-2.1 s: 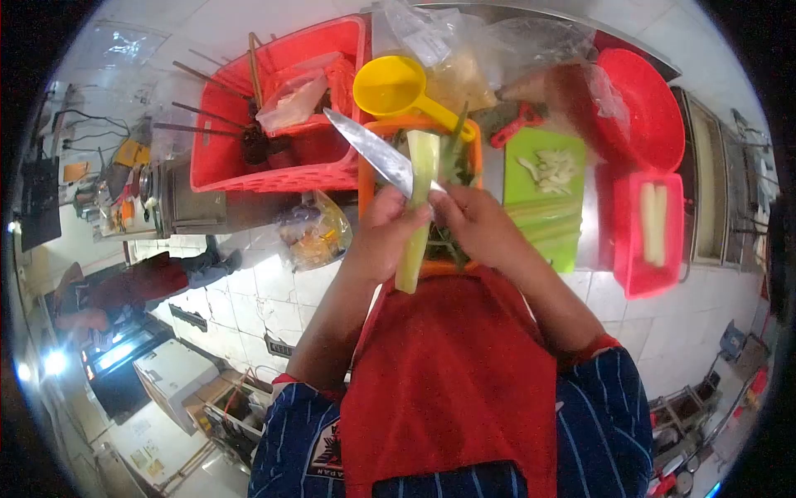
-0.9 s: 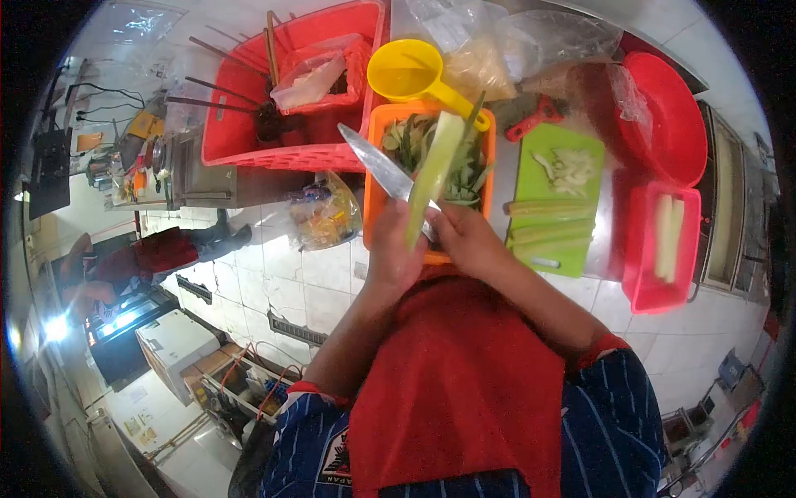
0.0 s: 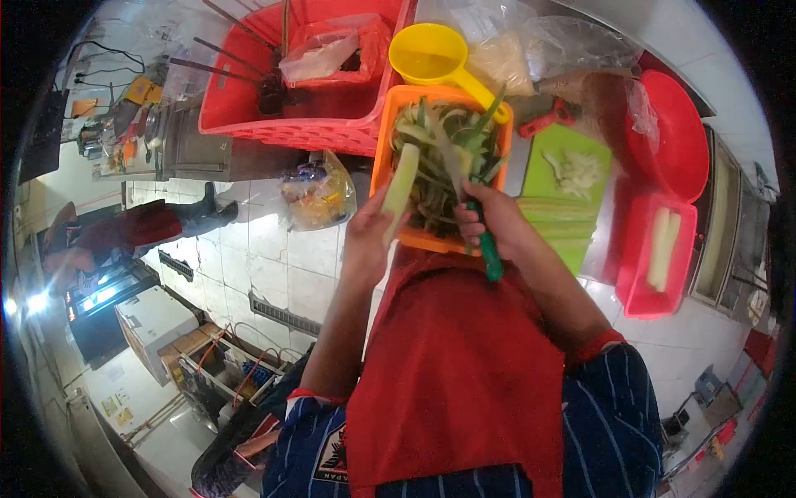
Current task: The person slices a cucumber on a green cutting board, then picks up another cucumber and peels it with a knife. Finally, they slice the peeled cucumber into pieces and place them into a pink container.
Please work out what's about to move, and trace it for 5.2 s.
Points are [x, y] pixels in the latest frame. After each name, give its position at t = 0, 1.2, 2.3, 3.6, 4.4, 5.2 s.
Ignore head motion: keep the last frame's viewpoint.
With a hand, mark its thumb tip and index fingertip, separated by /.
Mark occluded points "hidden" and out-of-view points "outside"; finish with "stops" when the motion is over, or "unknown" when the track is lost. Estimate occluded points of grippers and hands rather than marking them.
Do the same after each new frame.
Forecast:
green-handled kitchen knife: [458, 182] [635, 366] [667, 254] [531, 150] [455, 158] [421, 170]
peeled cucumber strip: [399, 193] [644, 256] stops
peeled cucumber strip: [555, 205] [555, 205] [580, 223] [463, 212] [453, 191] [444, 178]
left hand: [390, 206]/[393, 185] [654, 249]/[656, 231] [569, 258]/[598, 223] [455, 278]/[466, 212] [448, 269]/[447, 196] [391, 209]/[444, 179]
right hand: [467, 181]/[473, 210] [632, 369]/[623, 367] [660, 273]/[650, 257] [540, 199]/[530, 207] [485, 207]/[476, 215] [448, 210]/[441, 213]

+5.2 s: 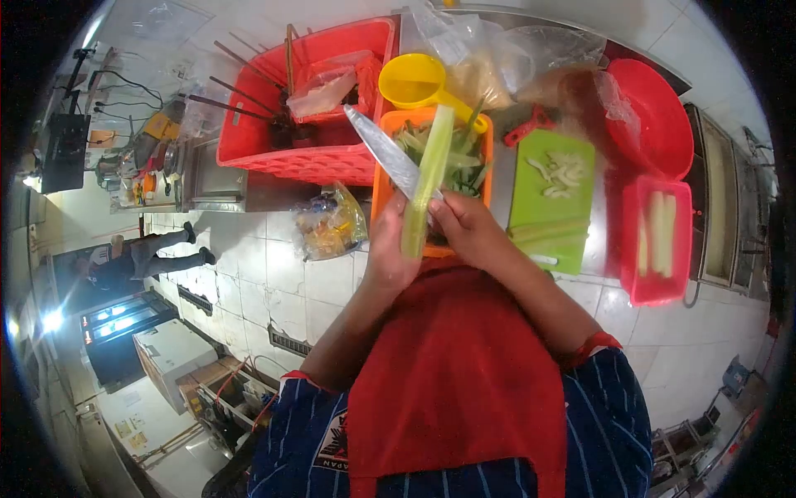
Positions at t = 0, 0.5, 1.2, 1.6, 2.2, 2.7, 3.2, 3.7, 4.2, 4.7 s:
green-handled kitchen knife: [405, 174] [396, 195] [397, 182] [394, 186] [415, 210] [417, 168] [420, 164] [425, 167] [421, 165] [418, 170]
peeled cucumber strip: [428, 181] [430, 172] [428, 162] [422, 160] [386, 168] [387, 166] [393, 158] [410, 172] [412, 155] [406, 144]
left hand: [378, 202]/[424, 178] [367, 187]/[418, 164] [379, 175]/[420, 156] [370, 174]/[415, 155] [347, 176]/[387, 152] [386, 168]/[386, 142] [382, 161]/[411, 141] [390, 154]/[414, 139] [375, 140]/[418, 133] [367, 133]/[415, 121]
right hand: [431, 205]/[427, 211] [426, 220]/[422, 222] [423, 207]/[423, 211] [425, 210]/[421, 217] [429, 217]/[441, 235] [429, 189]/[425, 186] [428, 185]/[433, 185] [431, 183]/[434, 193] [429, 185]/[432, 197] [427, 189]/[432, 208]

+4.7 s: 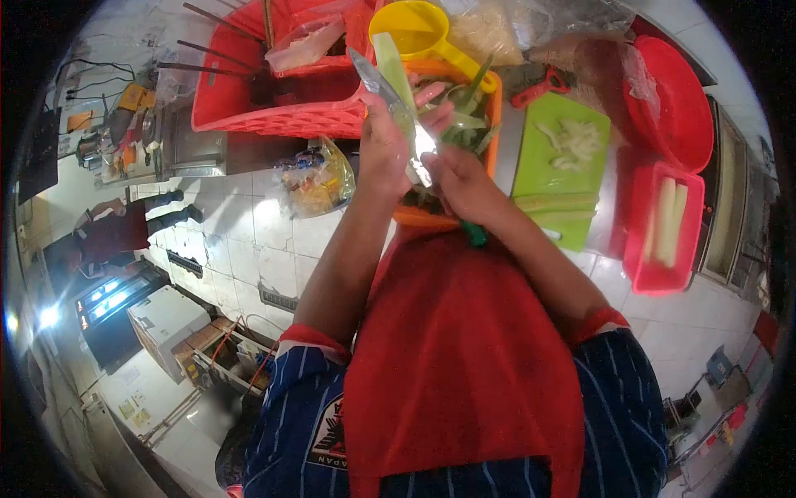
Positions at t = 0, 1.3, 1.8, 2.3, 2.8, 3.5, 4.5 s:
green-handled kitchen knife: [414, 134] [448, 117] [415, 143] [422, 143] [417, 144] [403, 134] [405, 136]
peeled cucumber strip: [400, 105] [359, 136] [376, 141] [363, 129] [339, 135] [355, 112] [358, 101]
left hand: [352, 93]/[412, 77] [332, 123]/[359, 99] [340, 135]/[384, 102] [351, 121]/[365, 101] [310, 126]/[337, 100] [351, 103]/[368, 82] [307, 102]/[373, 67]
right hand: [425, 158]/[430, 178] [461, 159]/[470, 170] [411, 172]/[418, 150] [415, 175]/[425, 159] [435, 170]/[442, 172] [420, 160]/[426, 160] [422, 161]/[429, 172]

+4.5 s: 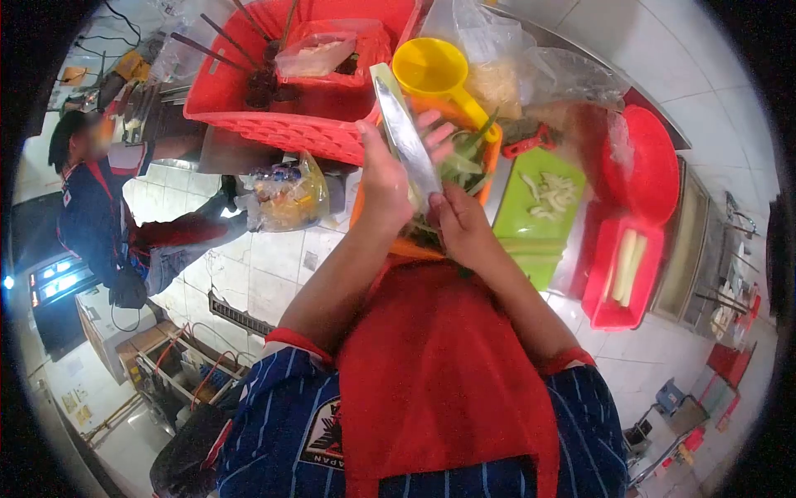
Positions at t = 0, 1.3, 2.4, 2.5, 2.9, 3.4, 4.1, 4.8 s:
green-handled kitchen knife: [420, 172] [425, 177] [426, 178] [423, 176] [464, 176] [466, 199] [582, 280] [637, 322]
peeled cucumber strip: [393, 131] [456, 150] [468, 161] [467, 154] [436, 128] [398, 142] [489, 197] [615, 266]
left hand: [351, 119]/[409, 101] [409, 139]/[450, 144] [397, 128]/[467, 148] [390, 121]/[462, 139] [380, 115]/[425, 117] [392, 158]/[400, 139] [513, 224]/[513, 209] [526, 251]/[531, 233]
right hand: [434, 198]/[436, 209] [423, 204]/[422, 208] [424, 199]/[417, 205] [422, 196]/[412, 205] [441, 209]/[437, 214] [455, 217]/[464, 229] [571, 301]/[570, 302] [629, 329]/[624, 330]

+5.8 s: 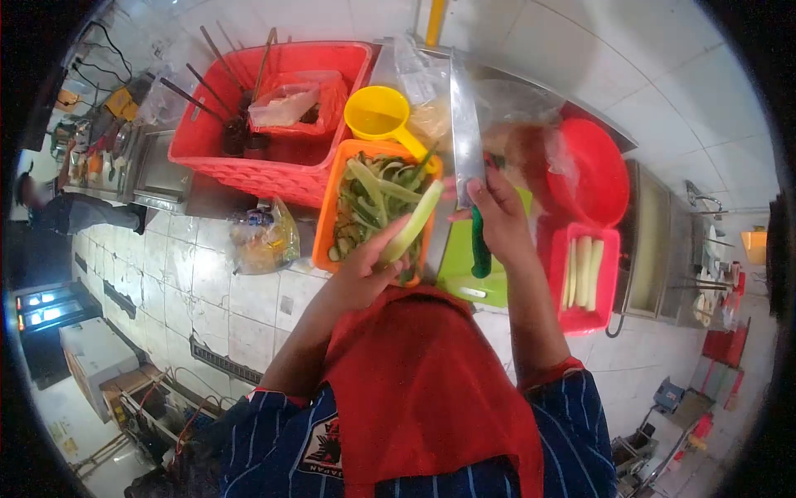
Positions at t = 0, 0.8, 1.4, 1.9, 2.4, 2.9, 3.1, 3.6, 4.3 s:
green-handled kitchen knife: [469, 168] [404, 150] [393, 158] [380, 169] [390, 174] [374, 183] [373, 184] [415, 171] [396, 183]
peeled cucumber strip: [412, 224] [366, 204] [368, 206] [371, 201] [368, 211] [376, 198] [374, 198] [369, 213] [361, 225]
left hand: [406, 265]/[409, 218] [341, 239]/[359, 200] [346, 241]/[364, 196] [349, 240]/[366, 200] [352, 243]/[365, 201] [359, 234]/[375, 198] [358, 230]/[376, 194] [358, 243]/[380, 191] [356, 244]/[379, 200]
right hand: [472, 178]/[457, 169] [402, 166]/[396, 172] [393, 184]/[385, 193] [384, 196]/[382, 213] [389, 201]/[384, 218] [376, 209]/[373, 224] [372, 210]/[371, 227] [412, 187]/[405, 205] [395, 203]/[392, 224]

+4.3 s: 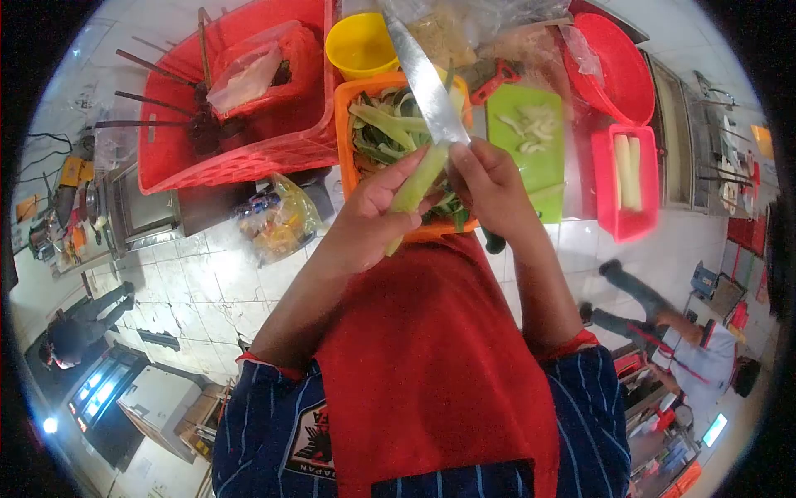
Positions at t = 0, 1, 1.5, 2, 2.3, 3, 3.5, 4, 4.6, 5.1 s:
green-handled kitchen knife: [444, 121] [407, 141] [388, 152] [377, 169] [381, 168] [429, 186] [413, 159] [426, 169] [440, 165] [479, 180]
peeled cucumber strip: [415, 187] [415, 165] [417, 161] [419, 149] [393, 140] [368, 162] [365, 191] [359, 184] [344, 165] [392, 196]
left hand: [420, 215]/[425, 147] [414, 210]/[424, 149] [380, 160]/[416, 140] [341, 144]/[419, 126] [330, 147]/[389, 119] [369, 174]/[361, 141] [362, 208]/[364, 170] [362, 192]/[371, 177] [362, 183]/[361, 159] [390, 189]/[392, 177]
right hand: [452, 147]/[451, 174] [426, 181]/[419, 190] [415, 190]/[408, 198] [408, 209]/[405, 218] [407, 196]/[410, 216] [436, 168]/[437, 201] [419, 182]/[427, 188] [436, 195]/[452, 186] [434, 205]/[456, 192] [491, 204]/[495, 199]

